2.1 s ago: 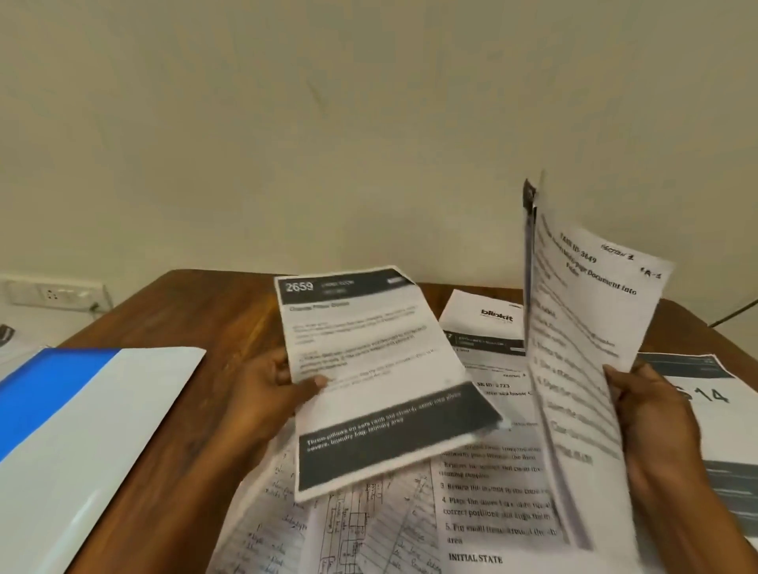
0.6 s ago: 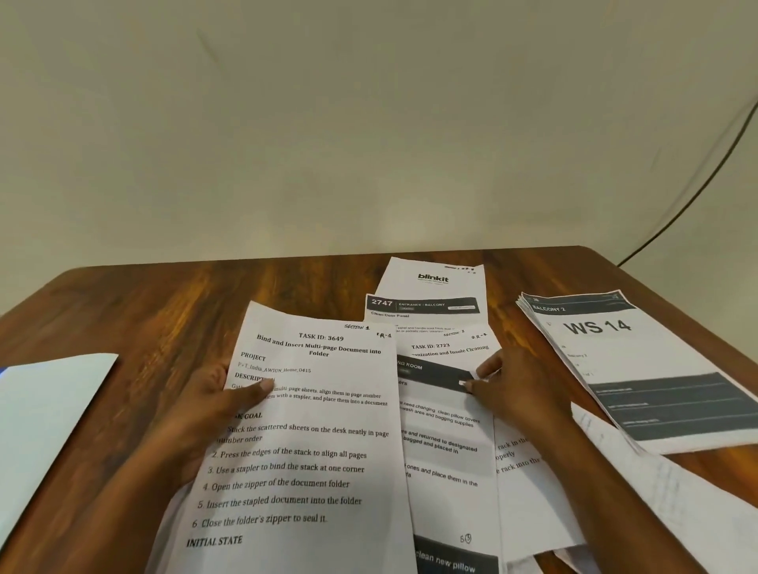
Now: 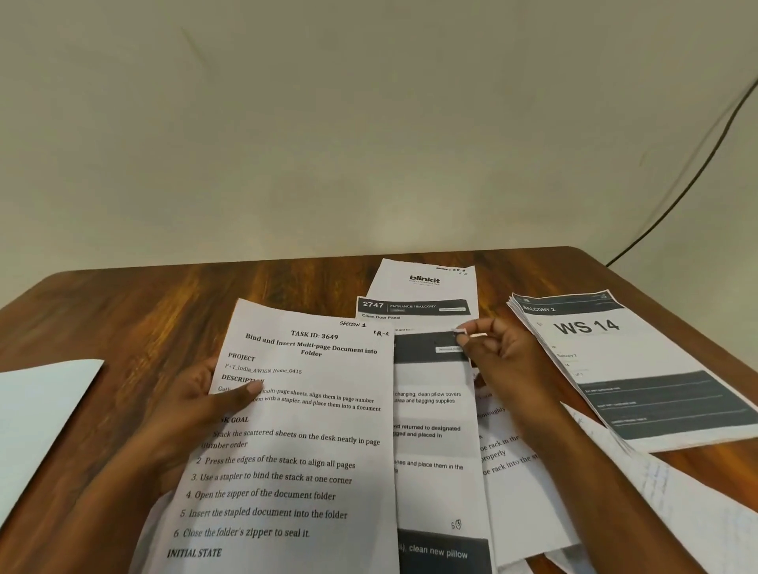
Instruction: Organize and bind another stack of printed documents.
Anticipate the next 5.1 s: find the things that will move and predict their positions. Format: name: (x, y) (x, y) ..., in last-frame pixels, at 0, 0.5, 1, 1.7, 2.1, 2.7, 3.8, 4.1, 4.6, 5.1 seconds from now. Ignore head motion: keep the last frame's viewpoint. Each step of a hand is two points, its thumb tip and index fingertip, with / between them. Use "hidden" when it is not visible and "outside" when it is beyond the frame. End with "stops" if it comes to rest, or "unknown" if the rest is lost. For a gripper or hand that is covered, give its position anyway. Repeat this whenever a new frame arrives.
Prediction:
stack of printed pages headed Task ID 3649: (290, 459) (278, 447) (274, 447) (298, 442) (305, 435) (305, 430) (300, 426) (293, 409) (311, 394) (320, 415)
dark-banded printed sheet 2659: (403, 447) (418, 426) (417, 433) (430, 447) stops
dark-banded printed sheet 2747: (417, 318) (417, 318) (417, 318) (417, 318) (409, 316) (419, 313) (516, 225) (537, 172) (409, 332) (395, 333)
white Blinkit sheet with QR code: (424, 284) (424, 284) (424, 284) (424, 284) (424, 284) (406, 246) (419, 284) stops
printed sheet headed Task ID 2723: (500, 450) (500, 450) (500, 450) (480, 436) (488, 423) stops
left hand: (274, 391)/(266, 373) (242, 386)/(252, 369) (242, 383)/(251, 364) (265, 400)/(267, 384) (272, 399)/(275, 386) (275, 403)/(282, 394) (270, 395)/(278, 381) (249, 369)/(261, 349) (252, 363)/(262, 343) (262, 368)/(256, 345)
right hand: (460, 335)/(461, 333) (472, 315)/(476, 298) (463, 322)/(467, 305) (474, 326)/(474, 328) (446, 326)/(462, 319) (470, 310)/(469, 314) (592, 182)/(597, 170) (657, 129)/(655, 137) (449, 262)/(444, 257) (397, 330)/(372, 327)

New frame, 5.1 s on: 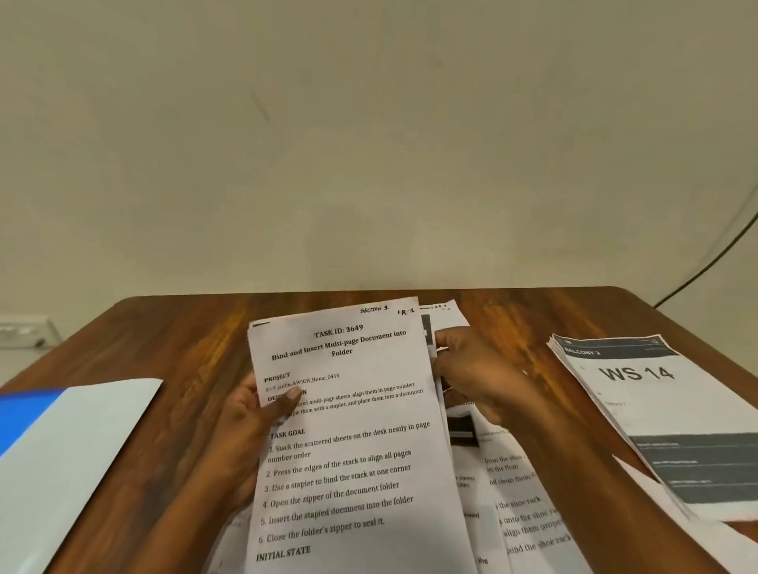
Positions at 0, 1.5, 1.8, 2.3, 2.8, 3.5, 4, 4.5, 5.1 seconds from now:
stack of printed pages headed Task ID 3649: (353, 447) (331, 467) (347, 463) (376, 458) (388, 453) (289, 328) (271, 339) (298, 361) (288, 363)
dark-banded printed sheet 2659: (471, 491) (453, 455) (469, 449) (499, 479) (516, 492) hidden hidden hidden hidden
white Blinkit sheet with QR code: (445, 320) (445, 320) (445, 320) (445, 320) (445, 320) (445, 320) (445, 320) (427, 359) (429, 350)
left hand: (301, 397)/(296, 374) (290, 425)/(304, 395) (314, 428)/(317, 401) (330, 424)/(326, 390) (339, 420)/(321, 389) (267, 366)/(258, 345) (257, 364)/(251, 353) (278, 385)/(273, 371) (275, 381)/(268, 368)
right hand: (431, 366)/(407, 362) (472, 346)/(471, 352) (464, 333)/(463, 340) (434, 285)/(428, 309) (399, 349)/(407, 323) (388, 315)/(388, 305) (396, 352)/(384, 339) (476, 371)/(494, 357) (488, 355)/(490, 358)

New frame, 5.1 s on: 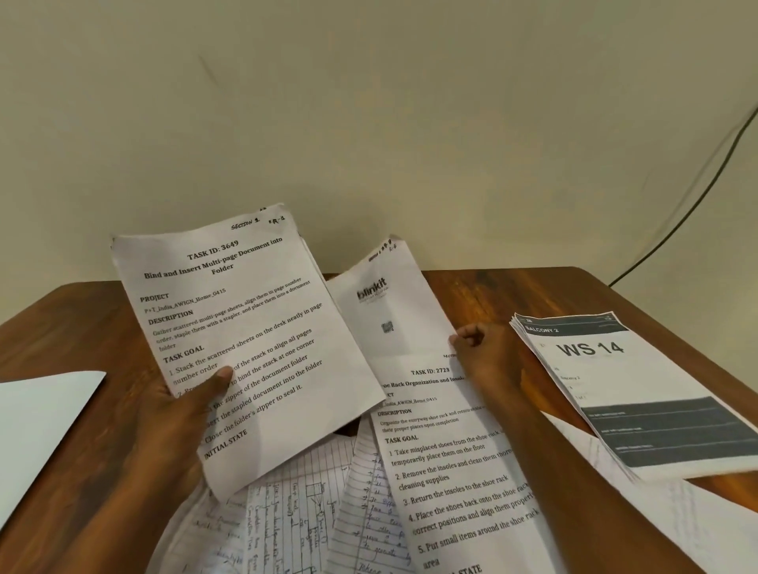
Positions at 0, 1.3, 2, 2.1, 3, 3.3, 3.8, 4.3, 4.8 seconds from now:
stack of printed pages headed Task ID 3649: (245, 349) (280, 354) (312, 361) (318, 363) (337, 374) (344, 375) (323, 367) (346, 383) (324, 408)
white Blinkit sheet with QR code: (391, 331) (380, 310) (413, 349) (427, 358) (445, 372) (445, 376) (434, 377) (440, 440) hidden
left hand: (231, 369)/(222, 355) (256, 387)/(257, 355) (288, 397)/(285, 370) (299, 407)/(289, 372) (293, 402)/(292, 372) (286, 387)/(288, 366) (269, 377)/(268, 357) (289, 386)/(281, 359) (276, 394)/(280, 382)
right hand: (453, 336)/(455, 338) (453, 352)/(450, 348) (423, 346)/(412, 329) (425, 296)/(418, 288) (439, 273)/(424, 268) (423, 284)/(408, 283) (430, 278)/(414, 279) (414, 265)/(407, 274) (388, 309)/(382, 323)

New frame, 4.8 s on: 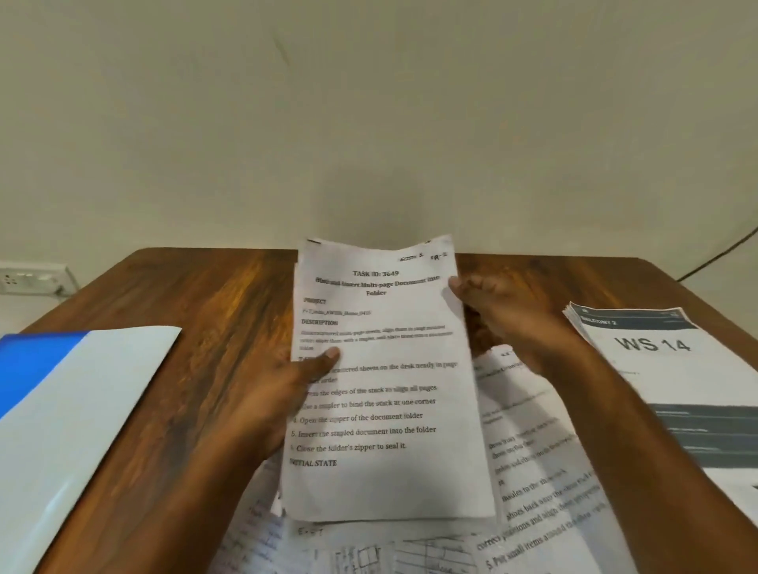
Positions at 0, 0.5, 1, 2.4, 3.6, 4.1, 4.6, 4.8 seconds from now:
stack of printed pages headed Task ID 3649: (381, 376) (388, 385) (391, 385) (398, 368) (387, 337) (380, 323) (400, 381) (416, 363)
printed sheet headed Task ID 2723: (527, 456) (537, 467) (540, 440) (404, 210) hidden hidden hidden hidden
left hand: (337, 360)/(339, 349) (345, 362)/(351, 354) (358, 361)/(357, 355) (347, 353)/(354, 336) (320, 330)/(309, 318) (327, 354)/(326, 353) (316, 340)/(336, 316) (278, 321)/(266, 287)
right hand: (449, 286)/(440, 300) (516, 390)/(525, 366) (511, 322)/(524, 327) (482, 223)/(463, 237) (461, 303)/(471, 292) (438, 336)/(432, 322) (493, 313)/(488, 295) (526, 328)/(530, 305)

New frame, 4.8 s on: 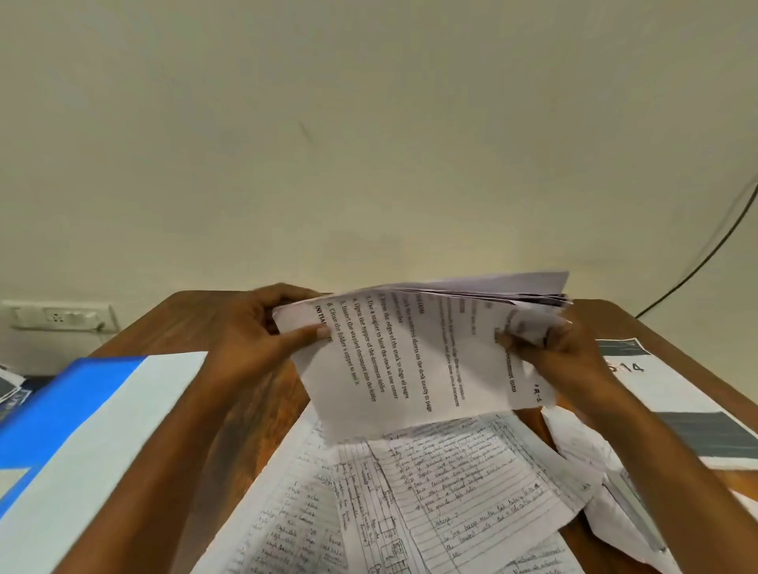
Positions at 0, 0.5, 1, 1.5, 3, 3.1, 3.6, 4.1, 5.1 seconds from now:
stack of printed pages headed Task ID 3649: (420, 361) (412, 390) (490, 413) (446, 423) (453, 443) (454, 443) (451, 445) (449, 443) (457, 453)
left hand: (327, 330)/(318, 307) (352, 394)/(341, 367) (390, 374)/(410, 363) (410, 381)/(417, 369) (404, 367)/(420, 380) (406, 369)/(424, 379) (409, 386)/(410, 362) (400, 364)/(408, 361) (413, 371)/(429, 380)
right hand: (498, 338)/(500, 321) (482, 367)/(486, 355) (486, 342)/(476, 334) (410, 349)/(431, 346) (421, 366)/(419, 385) (419, 365)/(420, 385) (424, 377)/(415, 371) (410, 376)/(411, 364) (434, 364)/(435, 370)

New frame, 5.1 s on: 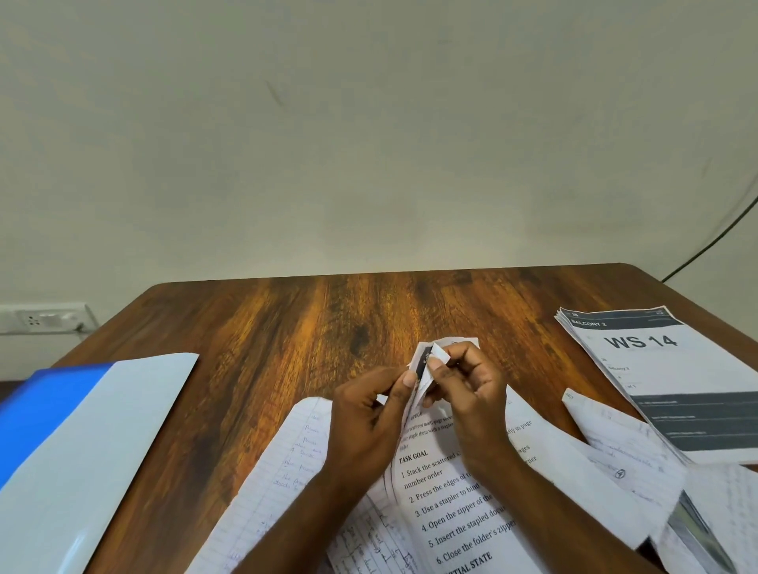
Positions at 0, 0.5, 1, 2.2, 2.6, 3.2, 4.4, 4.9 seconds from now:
stack of printed pages headed Task ID 3649: (464, 467) (466, 469) (467, 468) (441, 451) (432, 455) (429, 453) (415, 436) (351, 383)
left hand: (407, 371)/(427, 381) (403, 371)/(424, 374) (413, 376)/(423, 374) (358, 368)/(360, 356) (334, 351)/(348, 348) (327, 350)/(350, 351) (300, 344)/(320, 344) (219, 355)/(247, 363)
right hand: (433, 360)/(434, 366) (430, 361)/(434, 362) (435, 358)/(435, 365) (476, 345)/(492, 328) (470, 345)/(478, 334) (461, 360)/(468, 355) (483, 324)/(487, 319) (467, 378)/(461, 372)

